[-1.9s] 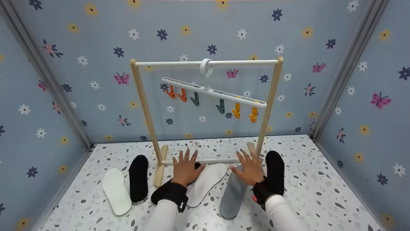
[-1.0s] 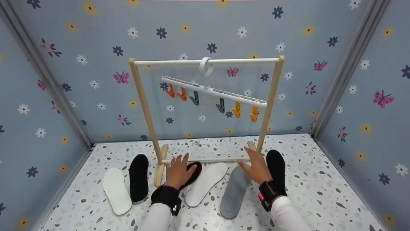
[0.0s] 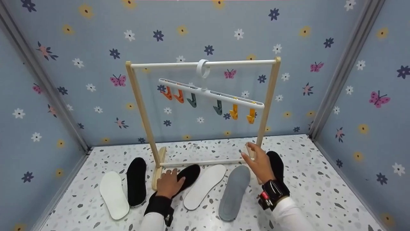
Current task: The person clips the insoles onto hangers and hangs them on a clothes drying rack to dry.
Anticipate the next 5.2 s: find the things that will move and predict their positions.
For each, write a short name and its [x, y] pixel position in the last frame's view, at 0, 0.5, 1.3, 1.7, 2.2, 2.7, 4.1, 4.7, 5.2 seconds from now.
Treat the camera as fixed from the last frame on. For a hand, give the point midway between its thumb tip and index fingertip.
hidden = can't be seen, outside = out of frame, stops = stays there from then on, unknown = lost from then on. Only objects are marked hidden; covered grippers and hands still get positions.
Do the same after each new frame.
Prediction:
black insole: [177, 183] [178, 183] [178, 182] [178, 182] [179, 183] [180, 184] [212, 171] [228, 172] [231, 171]
left hand: [176, 170] [174, 176] [174, 178] [174, 177] [173, 176] [172, 175] [201, 161] [217, 162] [220, 161]
right hand: [240, 145] [244, 138] [250, 118] [248, 114] [246, 112] [246, 111] [245, 110] [244, 112] [243, 113]

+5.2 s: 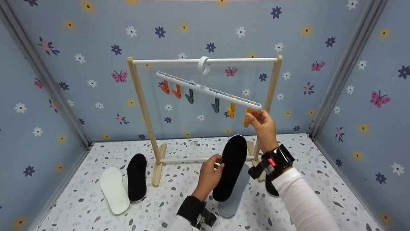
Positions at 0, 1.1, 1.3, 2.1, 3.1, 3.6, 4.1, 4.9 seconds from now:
black insole: [231, 168] [235, 165] [234, 164] [236, 163] [238, 162] stops
left hand: [220, 158] [224, 155] [224, 155] [224, 153] stops

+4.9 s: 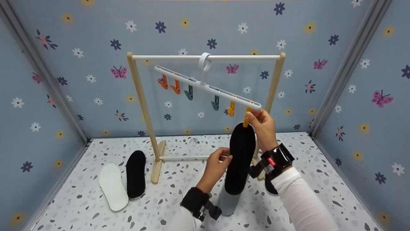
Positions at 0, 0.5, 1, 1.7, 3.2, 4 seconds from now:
black insole: [240, 158] [242, 151] [243, 151] [244, 144] stops
left hand: [228, 150] [224, 150] [217, 153] [207, 158] [195, 170] [196, 174]
right hand: [244, 110] [244, 109] [244, 108] [245, 108] [257, 121] [254, 132]

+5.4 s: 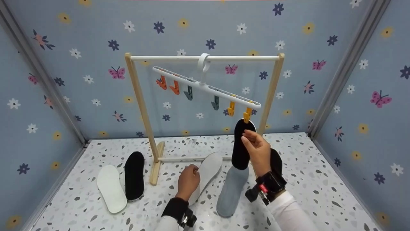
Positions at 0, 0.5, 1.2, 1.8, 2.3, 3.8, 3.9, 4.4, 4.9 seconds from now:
white insole: [205, 176] [205, 173] [206, 172] [209, 171] [212, 171] [212, 174] stops
white hanger with colored clips: [206, 87] [206, 87] [206, 87] [207, 87] [205, 86] [198, 87] stops
right hand: [239, 131] [230, 125] [227, 119] [228, 112] [229, 108] [229, 99] stops

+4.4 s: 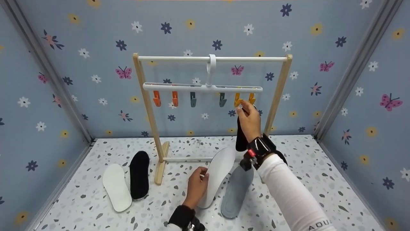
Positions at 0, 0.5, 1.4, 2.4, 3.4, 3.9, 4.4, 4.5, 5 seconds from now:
white insole: [217, 176] [216, 176] [216, 176] [216, 175] [216, 177] [217, 175] [219, 172] [219, 171] [220, 164]
right hand: [236, 101] [237, 100] [236, 97] [232, 95] [234, 93] [233, 95] stops

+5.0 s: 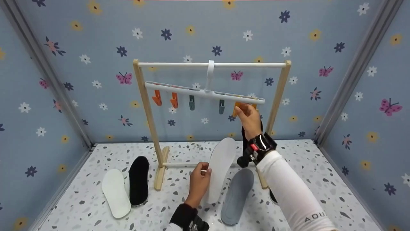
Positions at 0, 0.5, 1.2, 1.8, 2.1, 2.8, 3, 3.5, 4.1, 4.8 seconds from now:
white insole: [220, 169] [220, 165] [220, 163] [221, 159] [221, 158] [221, 155] [222, 155] stops
left hand: [206, 165] [207, 160] [207, 158] [208, 155] [208, 153] [208, 151] [209, 150] stops

